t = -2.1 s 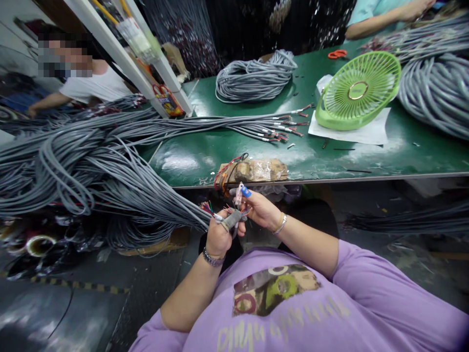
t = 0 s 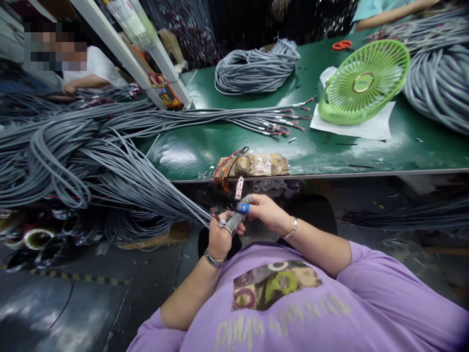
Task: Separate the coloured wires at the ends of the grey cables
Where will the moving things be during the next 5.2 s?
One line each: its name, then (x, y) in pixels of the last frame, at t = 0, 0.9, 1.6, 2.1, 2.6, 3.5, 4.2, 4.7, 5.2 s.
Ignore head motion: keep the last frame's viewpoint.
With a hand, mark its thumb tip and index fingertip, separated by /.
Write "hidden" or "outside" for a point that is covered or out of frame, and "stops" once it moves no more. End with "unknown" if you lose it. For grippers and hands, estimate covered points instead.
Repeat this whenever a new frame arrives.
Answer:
left hand: (240, 214)/(241, 222) (237, 204)/(239, 210) (235, 211)/(238, 216) (237, 204)/(238, 211) (240, 206)/(241, 211) (236, 203)/(238, 208) (234, 211)/(237, 215) (234, 206)/(237, 211) (236, 202)/(239, 210)
right hand: (238, 208)/(242, 209) (240, 175)/(234, 190) (247, 173)/(232, 190) (239, 177)/(237, 190) (244, 174)/(235, 187) (244, 175)/(234, 190) (249, 173)/(234, 187) (245, 176)/(234, 192) (247, 171)/(234, 187)

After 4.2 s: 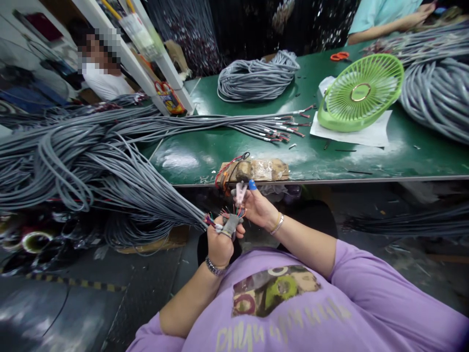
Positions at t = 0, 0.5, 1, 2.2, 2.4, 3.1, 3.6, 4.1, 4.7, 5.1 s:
right hand: (250, 178)/(236, 192) (246, 181)/(236, 196) (248, 176)/(236, 191) (247, 177)/(237, 190) (247, 178)/(236, 190) (239, 214)/(242, 215) (243, 209)/(243, 213) (236, 213)/(241, 216) (242, 188)/(240, 199) (244, 182)/(235, 195)

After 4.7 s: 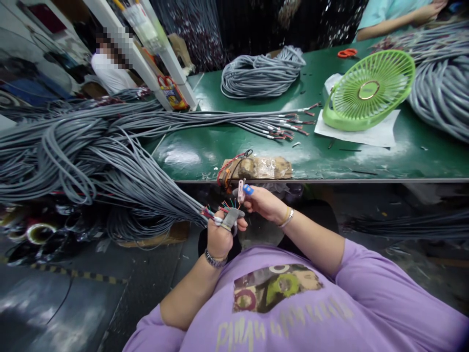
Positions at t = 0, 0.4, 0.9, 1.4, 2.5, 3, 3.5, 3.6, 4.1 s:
left hand: (236, 210)/(240, 214) (236, 207)/(239, 211) (238, 208)/(241, 213) (240, 208)/(244, 213) (240, 206)/(244, 215) (241, 208)/(244, 217) (245, 218)/(245, 227) (246, 217)/(246, 227) (239, 212)/(241, 224)
right hand: (244, 186)/(241, 197) (246, 179)/(237, 192) (247, 176)/(235, 190) (247, 177)/(237, 190) (249, 177)/(237, 191) (249, 176)/(237, 189) (240, 212)/(238, 203) (240, 211)/(239, 203) (243, 210)/(245, 203)

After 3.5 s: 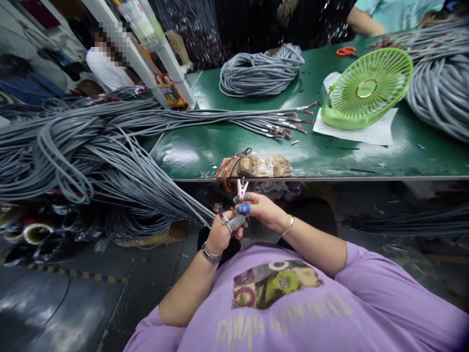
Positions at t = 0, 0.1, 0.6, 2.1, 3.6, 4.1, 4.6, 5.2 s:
bundle of grey cables with coloured wire ends: (160, 188) (160, 188) (160, 188) (159, 188) (148, 204) (151, 195) (149, 183) (148, 189)
left hand: (245, 216)/(245, 225) (245, 215)/(245, 225) (238, 211)/(240, 222) (234, 214)/(238, 223) (240, 231)/(246, 219) (253, 233)/(251, 240) (246, 220)/(247, 232) (237, 216)/(242, 228)
right hand: (239, 210)/(237, 201) (239, 210)/(238, 201) (242, 208)/(244, 201) (256, 178)/(246, 191) (253, 229)/(254, 224) (249, 222)/(253, 219) (241, 215)/(247, 216) (239, 215)/(239, 212)

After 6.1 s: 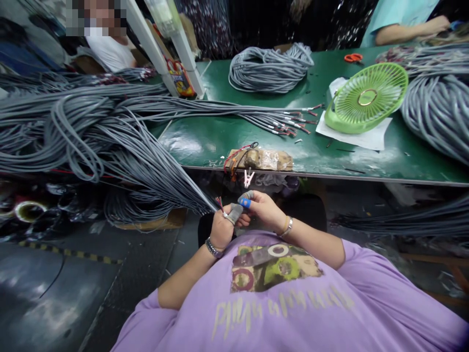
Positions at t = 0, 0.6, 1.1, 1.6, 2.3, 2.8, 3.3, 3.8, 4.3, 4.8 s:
left hand: (242, 206)/(247, 214) (243, 206)/(247, 215) (241, 204)/(246, 212) (242, 205)/(247, 214) (240, 205)/(243, 216) (241, 207)/(244, 216) (240, 204)/(244, 213) (239, 203)/(241, 211) (238, 202)/(240, 209) (250, 194)/(252, 203)
right hand: (239, 201)/(242, 201) (242, 196)/(247, 202) (243, 201)/(242, 200) (241, 201)/(244, 202) (243, 204)/(244, 203) (240, 203)/(241, 201) (240, 200)/(243, 202) (245, 197)/(247, 200) (249, 199)/(250, 202) (253, 165)/(243, 179)

